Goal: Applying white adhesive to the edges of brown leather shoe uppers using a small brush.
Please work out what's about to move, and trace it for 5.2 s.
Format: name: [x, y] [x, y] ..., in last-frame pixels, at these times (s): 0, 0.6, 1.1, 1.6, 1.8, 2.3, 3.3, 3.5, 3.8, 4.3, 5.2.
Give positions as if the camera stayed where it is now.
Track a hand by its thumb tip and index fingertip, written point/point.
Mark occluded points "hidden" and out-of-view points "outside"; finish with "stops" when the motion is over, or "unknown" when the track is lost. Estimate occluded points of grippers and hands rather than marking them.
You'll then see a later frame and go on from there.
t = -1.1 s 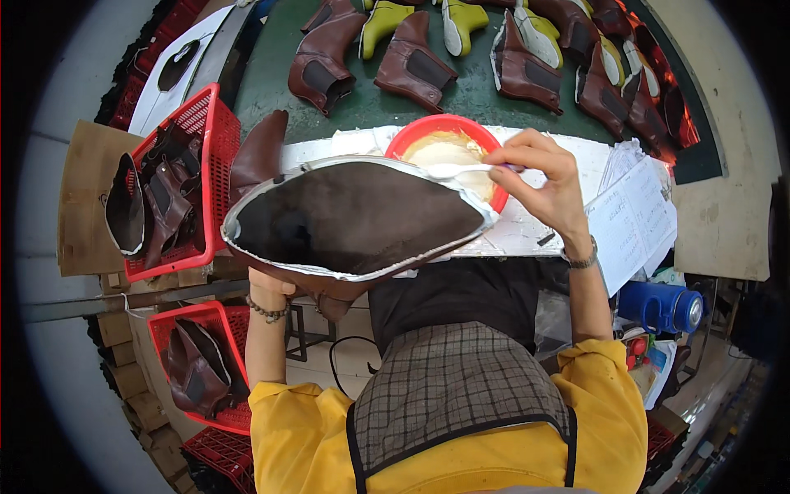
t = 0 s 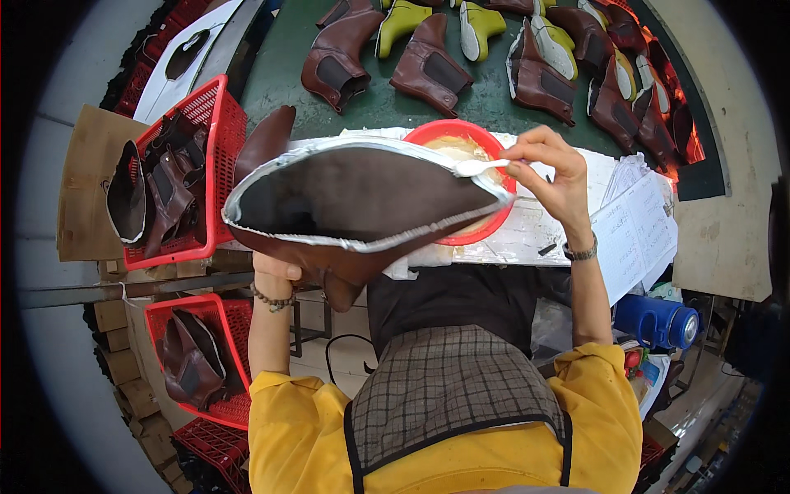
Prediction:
brown leather shoe upper: [358, 212] [264, 114] [324, 106] [352, 127] [271, 102] [252, 33] [286, 31] [286, 31] [286, 31] [286, 31] hidden
brown leather shoe upper: [262, 146] [262, 146] [262, 146] [262, 146] [262, 146] [262, 146] [262, 146] [262, 146] [257, 171] [268, 61] [344, 124]
small white and purple brush: [494, 164] [522, 184] [531, 189] stops
left hand: [317, 278]/[335, 210] [246, 162]/[257, 133] [299, 178]/[310, 133] [342, 207]/[324, 171] [266, 155]/[258, 133] [248, 49]/[238, 38] [241, 91]/[232, 64] [260, 210]/[226, 200] [262, 216]/[228, 234] [270, 106]/[244, 117] [566, 235]/[577, 225]
right hand: [508, 171]/[507, 156] [539, 179]/[536, 186] [478, 111]/[503, 62] [486, 91]/[481, 44] [505, 188]/[505, 153] [520, 236]/[528, 225] [539, 208]/[542, 226] [536, 215]/[541, 235] [530, 219]/[532, 219] [524, 223]/[528, 224] [549, 259]/[572, 233]

